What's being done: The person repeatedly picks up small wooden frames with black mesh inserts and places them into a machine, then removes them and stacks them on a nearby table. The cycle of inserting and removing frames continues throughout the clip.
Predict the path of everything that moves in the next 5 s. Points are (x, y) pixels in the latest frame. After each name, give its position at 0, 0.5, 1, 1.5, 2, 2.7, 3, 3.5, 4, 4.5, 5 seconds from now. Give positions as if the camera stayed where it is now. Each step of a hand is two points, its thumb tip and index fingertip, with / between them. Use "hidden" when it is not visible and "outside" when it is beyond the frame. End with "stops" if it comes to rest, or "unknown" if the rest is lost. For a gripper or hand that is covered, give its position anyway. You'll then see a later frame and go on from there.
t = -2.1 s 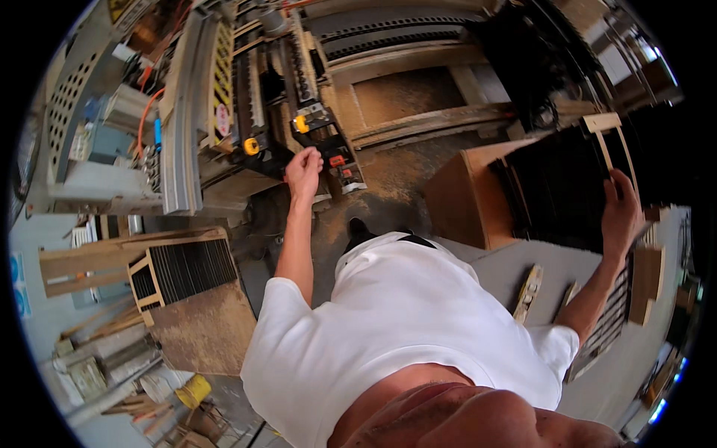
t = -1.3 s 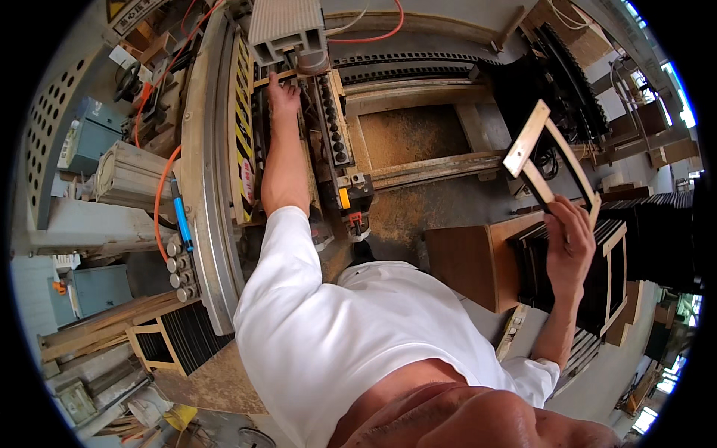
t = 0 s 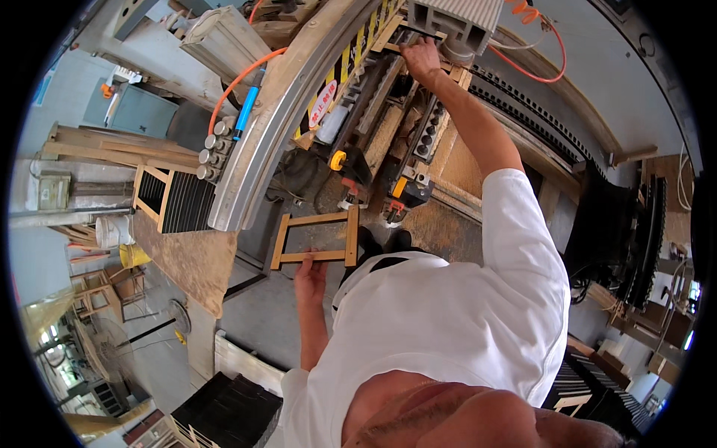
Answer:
small wooden frame: (317, 237) (318, 249) (286, 258) (170, 243) (163, 179) (152, 176) (163, 161) (155, 177) (149, 192) stops
small wooden frame: (417, 45) (409, 35) (411, 32) (427, 31) (427, 31) (427, 31) (427, 31) (427, 31) (427, 31) (427, 31) (429, 44)
small wooden frame: (571, 403) (571, 403) (571, 403) (571, 403) (571, 403) (571, 403) (571, 403) (553, 412) (565, 416) (572, 330) (519, 224)
left hand: (307, 256)/(310, 248) (310, 260)/(313, 256) (284, 279)/(281, 273) (162, 271)/(163, 265) (149, 198)/(147, 203) (168, 179)/(154, 171) (181, 183)/(166, 175) (288, 212)/(283, 195) (396, 209)/(397, 191) (413, 66)/(408, 66) (420, 44)/(423, 50)
right hand: (411, 56)/(405, 49) (421, 34)/(417, 26) (405, 42)/(397, 39) (383, 67)/(381, 56) (390, 220)/(392, 213) (449, 295)/(454, 290) (530, 396)/(542, 399) (530, 427)/(541, 426) (530, 438)/(539, 440) (525, 380)/(536, 376) (499, 262)/(506, 249)

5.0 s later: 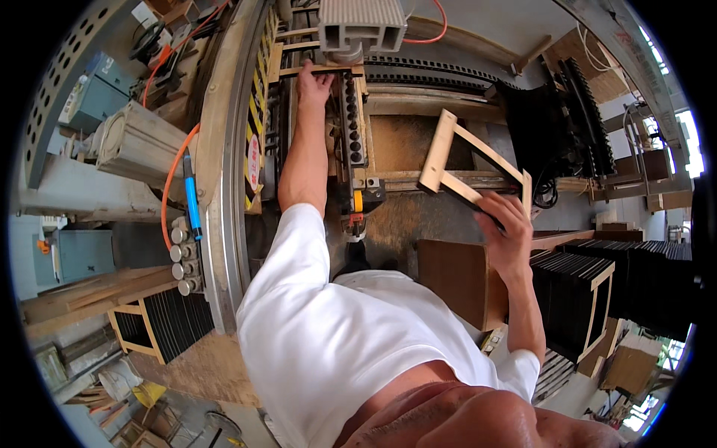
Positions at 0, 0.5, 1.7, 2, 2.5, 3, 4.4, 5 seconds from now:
small wooden frame: (314, 58) (325, 219) (314, 317) (308, 321) (261, 376) (144, 357) (132, 333) (132, 333)
small wooden frame: (478, 174) (324, 102) (297, 50) (300, 48) stops
left hand: (306, 62)/(309, 66) (324, 238)/(324, 227) (317, 321)/(314, 319) (313, 322)/(308, 322) (272, 393)/(267, 388) (149, 376)/(149, 371) (231, 316)/(222, 310) (303, 118)/(303, 113)
right hand: (481, 214)/(482, 201) (329, 122)/(321, 114) (306, 63)/(299, 62) (304, 61)/(298, 62) (307, 57)/(300, 54) (310, 197)/(302, 188) (518, 284)/(526, 275) (588, 318)/(594, 310)

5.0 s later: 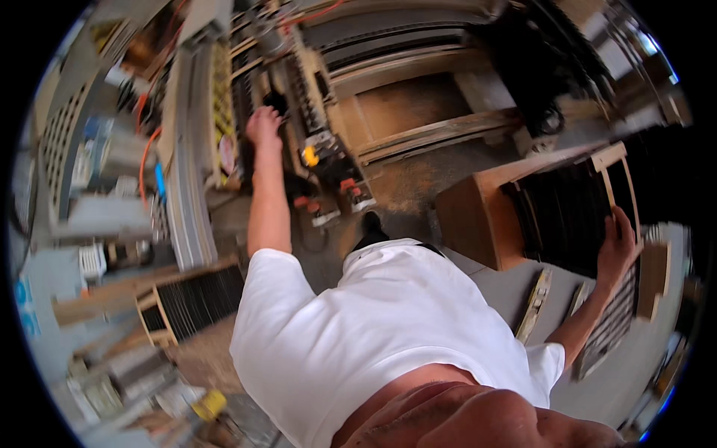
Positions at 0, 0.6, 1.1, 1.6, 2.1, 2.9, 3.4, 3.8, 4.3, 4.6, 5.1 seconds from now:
small wooden frame: (255, 56) (244, 55) (266, 91) (302, 224) (283, 260) (309, 261) (305, 271) (256, 314) (164, 340) (157, 318) (154, 323)
small wooden frame: (620, 196) (543, 160) (451, 112) (301, 104) (259, 84) (247, 59) (250, 56) (251, 50) (248, 57) stops
left hand: (260, 110)/(262, 106) (234, 65)/(242, 68) (258, 99)/(264, 95) (301, 246)/(300, 238) (286, 272)/(288, 269) (316, 266)/(316, 267) (312, 275)/(310, 277) (272, 332)/(270, 330) (169, 362)/(171, 359) (157, 334)/(163, 338) (167, 309)/(157, 311)
right hand: (611, 220)/(615, 208) (502, 176)/(510, 162) (427, 141)/(423, 128) (310, 122)/(301, 117) (270, 98)/(259, 97) (258, 67)/(248, 67) (258, 64)/(248, 64) (253, 65)/(249, 62) (260, 196)/(251, 190) (337, 230)/(333, 222) (353, 236)/(349, 229)

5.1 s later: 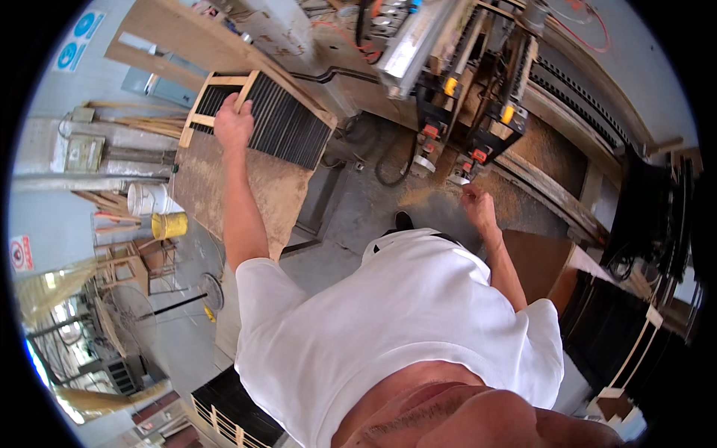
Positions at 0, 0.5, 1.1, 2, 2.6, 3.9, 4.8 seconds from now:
small wooden frame: (502, 9) (502, 9) (502, 9) (498, 68) (434, 153) (365, 176) (222, 104)
small wooden frame: (633, 358) (633, 358) (641, 344) (556, 59) (495, 12) (499, 1) outside
left hand: (249, 101)/(235, 95) (383, 153)/(384, 151) (495, 32)/(490, 34) (482, 79)/(486, 77) (417, 173)/(419, 168) (359, 200)/(351, 195) (202, 118)/(201, 124)
right hand: (465, 197)/(466, 188) (589, 257)/(600, 248) (628, 353)/(633, 350) (548, 79)/(547, 71) (497, 27)/(488, 19) (499, 13)/(495, 10) (460, 163)/(460, 158)

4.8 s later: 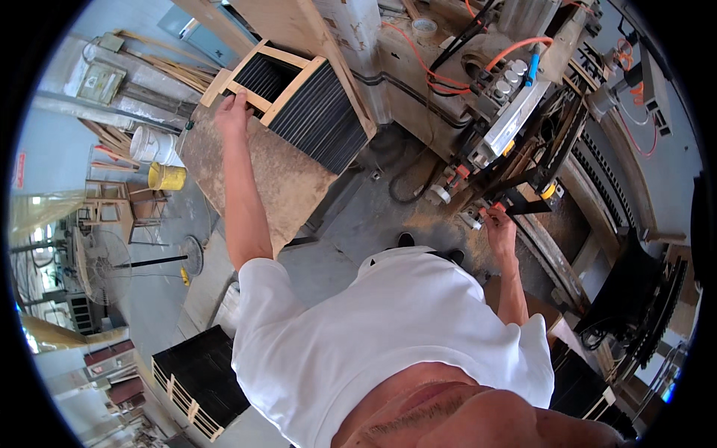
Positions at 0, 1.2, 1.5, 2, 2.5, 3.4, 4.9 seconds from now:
small wooden frame: (577, 78) (577, 78) (577, 78) (577, 78) (573, 81) (539, 184) (422, 215)
small wooden frame: (599, 409) (587, 400) (585, 402) (615, 381) (618, 292) (571, 116) (567, 71)
left hand: (243, 90)/(239, 95) (522, 290)/(521, 288) (522, 298)/(521, 295) (549, 244)/(546, 242) (569, 88)/(555, 89) (512, 205)/(515, 194) (408, 243)/(401, 235)
right hand: (487, 218)/(489, 212) (574, 398)/(579, 399) (579, 398)/(582, 399) (596, 391)/(607, 388) (604, 312)/(614, 304) (561, 126)/(558, 117) (561, 81)/(561, 76)

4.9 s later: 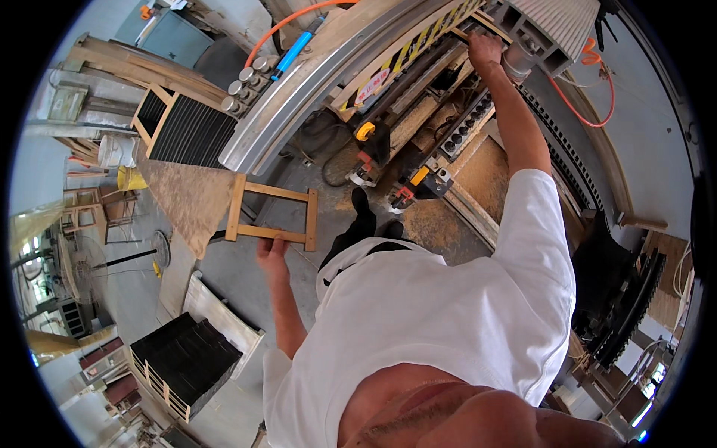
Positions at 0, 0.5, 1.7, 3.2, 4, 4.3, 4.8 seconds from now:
small wooden frame: (272, 213) (149, 211) (146, 120) stops
small wooden frame: (482, 31) (481, 29) hidden (489, 39) (377, 168) (351, 196) (310, 217)
small wooden frame: (487, 436) (487, 436) (487, 436) (539, 345) (461, 72) (471, 50) (471, 31)
left hand: (279, 236)/(275, 229) (162, 233)/(160, 226) (168, 117)/(152, 103) (470, 35)/(462, 41) (352, 180)/(358, 175) (327, 213)/(331, 205) (301, 228)/(301, 225)
right hand: (474, 44)/(474, 39) (450, 25)/(453, 11) (402, 263)/(411, 252) (497, 375)/(507, 373) (453, 92)/(450, 82) (465, 65)/(459, 54) (471, 47)/(465, 39)

